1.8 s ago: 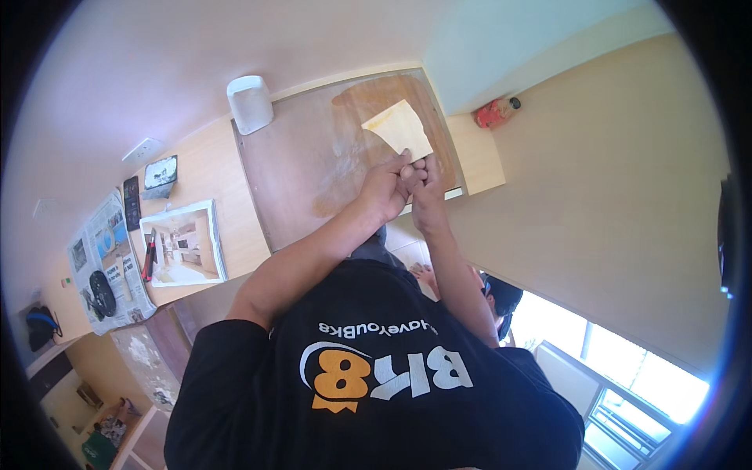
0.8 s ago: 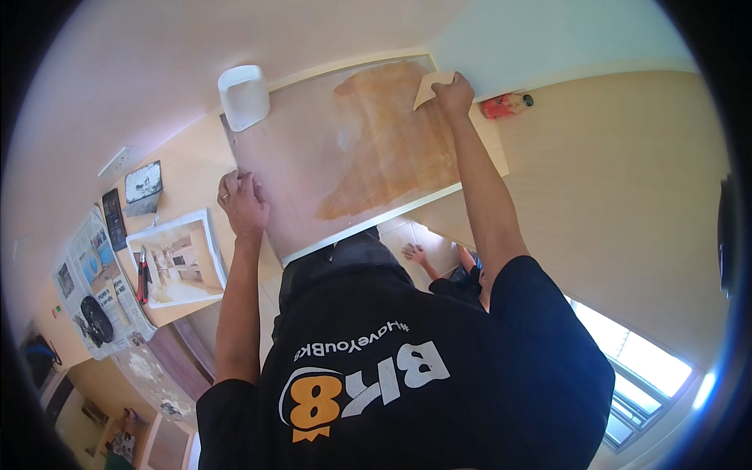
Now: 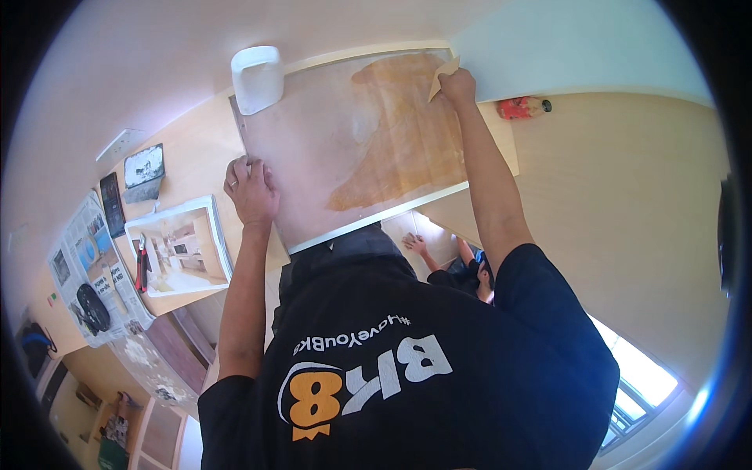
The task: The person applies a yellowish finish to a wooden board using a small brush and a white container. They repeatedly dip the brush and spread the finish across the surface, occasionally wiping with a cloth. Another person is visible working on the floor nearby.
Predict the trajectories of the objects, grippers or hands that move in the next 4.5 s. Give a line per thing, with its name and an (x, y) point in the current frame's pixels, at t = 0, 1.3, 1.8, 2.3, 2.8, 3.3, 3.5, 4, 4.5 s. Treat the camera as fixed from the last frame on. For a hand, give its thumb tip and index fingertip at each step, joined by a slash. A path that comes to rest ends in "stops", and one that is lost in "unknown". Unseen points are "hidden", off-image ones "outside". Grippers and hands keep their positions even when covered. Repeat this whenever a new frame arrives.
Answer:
flat tan and gray spreader card: (443, 75) (402, 43) (373, 48) (330, 59) (348, 69) (353, 64) (333, 81) (435, 73) (449, 62)
right hand: (439, 75)/(446, 76) (397, 59)/(405, 58) (367, 69)/(375, 66) (337, 74)/(338, 76) (345, 67)/(345, 69) (356, 69)/(348, 55) (347, 88)/(334, 80) (426, 84)/(428, 75) (445, 62)/(449, 60)

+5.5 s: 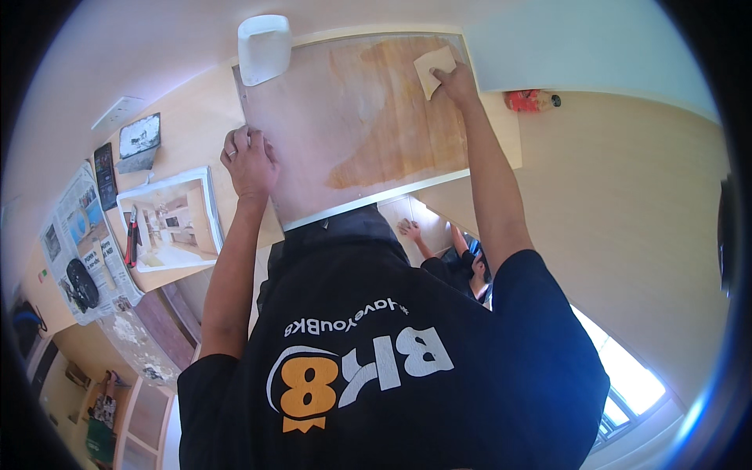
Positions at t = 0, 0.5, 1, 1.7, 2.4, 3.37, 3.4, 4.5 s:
flat tan and gray spreader card: (432, 68) (422, 73) (410, 73) (349, 74) (376, 94) (363, 116) (365, 119) (349, 108)
right hand: (430, 68)/(439, 63) (422, 75)/(423, 70) (407, 75)/(410, 71) (349, 82)/(350, 72) (371, 99)/(367, 86) (377, 120)/(358, 110) (379, 124)/(360, 113) (357, 119)/(357, 109)

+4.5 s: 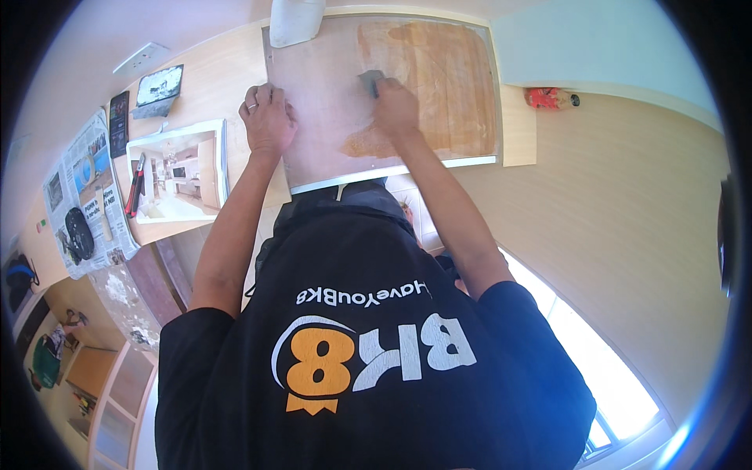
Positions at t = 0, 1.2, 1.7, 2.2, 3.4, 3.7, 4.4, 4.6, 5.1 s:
flat tan and gray spreader card: (371, 82) (393, 142) (328, 109) (347, 152) (370, 121) (376, 149) (363, 105) (383, 99) (390, 103)
left hand: (286, 106)/(281, 96) (380, 152)/(377, 126) (330, 116)/(318, 113) (335, 162)/(342, 147) (397, 156)/(366, 116) (361, 161)/(379, 131) (366, 110)/(376, 100) (379, 101)/(389, 94) (383, 106)/(394, 101)
right hand: (379, 93)/(379, 85) (400, 137)/(393, 119) (417, 94)/(414, 69) (462, 171)/(460, 168) (382, 125)/(378, 131) (385, 136)/(383, 140) (441, 220)/(434, 222) (423, 264)/(419, 264) (418, 269)/(416, 267)

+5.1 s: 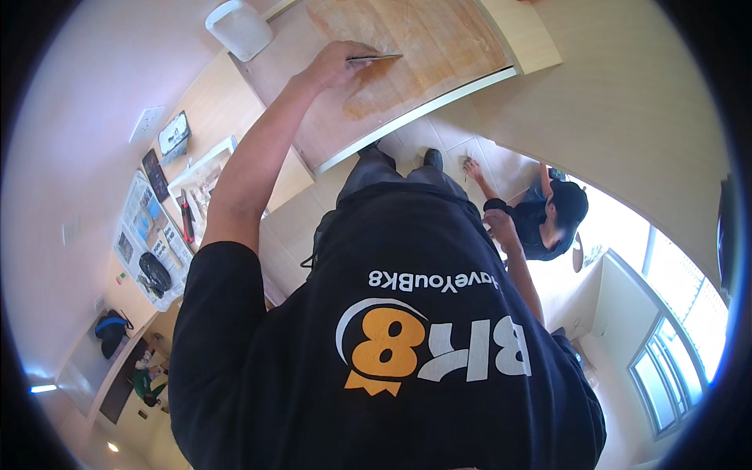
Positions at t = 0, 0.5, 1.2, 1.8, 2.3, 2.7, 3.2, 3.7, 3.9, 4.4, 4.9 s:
flat tan and gray spreader card: (374, 58) (357, 83) (340, 112) (346, 114) (357, 114) (368, 108) (378, 104) (392, 94) (397, 89) (413, 79) (439, 63)
left hand: (368, 64)/(378, 54) (338, 94)/(362, 81) (333, 124)/(345, 108) (342, 122)/(340, 111) (356, 123)/(349, 112) (364, 120)/(362, 107) (378, 114)/(375, 100) (392, 107)/(391, 91) (397, 101)/(397, 84) (414, 89)/(413, 74) (438, 78)/(434, 59)
right hand: (486, 219)/(484, 217) (519, 212)/(516, 210) (516, 197)/(513, 196) (518, 206)/(515, 206) (515, 206)/(512, 207) (510, 212)/(507, 213) (507, 217)/(503, 218) (500, 222)/(497, 221) (497, 225)/(494, 224) stops

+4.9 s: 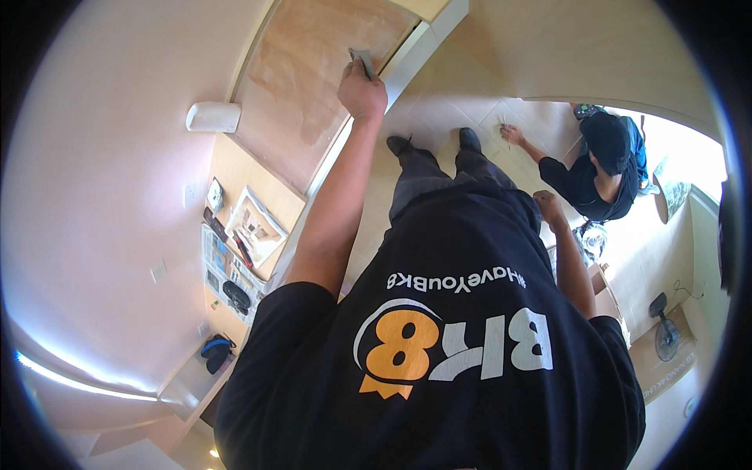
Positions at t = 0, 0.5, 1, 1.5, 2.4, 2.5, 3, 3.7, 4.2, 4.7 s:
flat tan and gray spreader card: (363, 62) (391, 28) (359, 3) (361, 29) (369, 33) (368, 34) (371, 52) (356, 69) (347, 80) (340, 94)
left hand: (370, 75)/(358, 61) (393, 44)/(388, 37) (367, 16)/(363, 13) (369, 33)/(374, 23) (367, 38)/(378, 35) (365, 41)/(376, 38) (362, 56)/(375, 53) (345, 67)/(360, 68) (328, 75)/(350, 78) (320, 88)/(342, 91)
right hand: (535, 198)/(532, 196) (541, 203)/(538, 202) (554, 212)/(552, 211) (551, 197)/(550, 194) (479, 266)/(481, 265) (484, 257)/(487, 254) (489, 279)/(492, 277) (485, 272)/(488, 270) stops

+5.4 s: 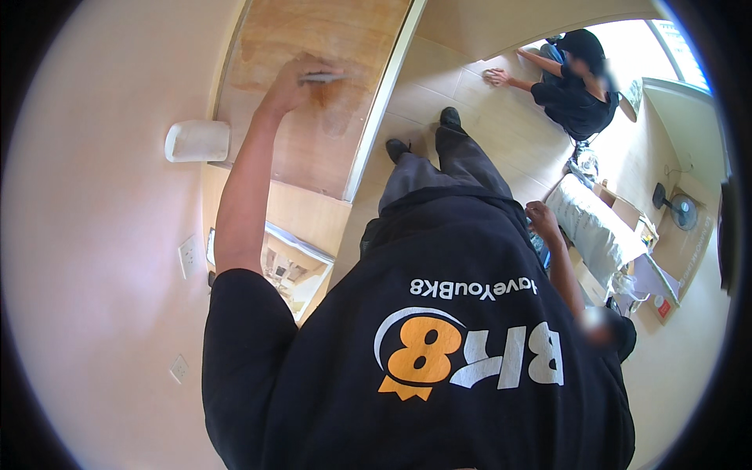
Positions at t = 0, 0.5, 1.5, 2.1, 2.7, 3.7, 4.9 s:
flat tan and gray spreader card: (322, 78) (353, 62) (342, 96) (337, 117) (324, 143) (329, 112) (331, 161)
left hand: (323, 82)/(340, 71) (336, 66)/(358, 57) (330, 101)/(345, 91) (327, 122)/(339, 111) (310, 147)/(327, 133) (319, 109)/(333, 107) (313, 168)/(329, 155)
right hand: (527, 209)/(526, 208) (526, 211)/(526, 210) (527, 207)/(526, 206) (527, 204)/(526, 202) (526, 196)/(525, 193) (522, 210)/(520, 209) (530, 196)/(528, 194)

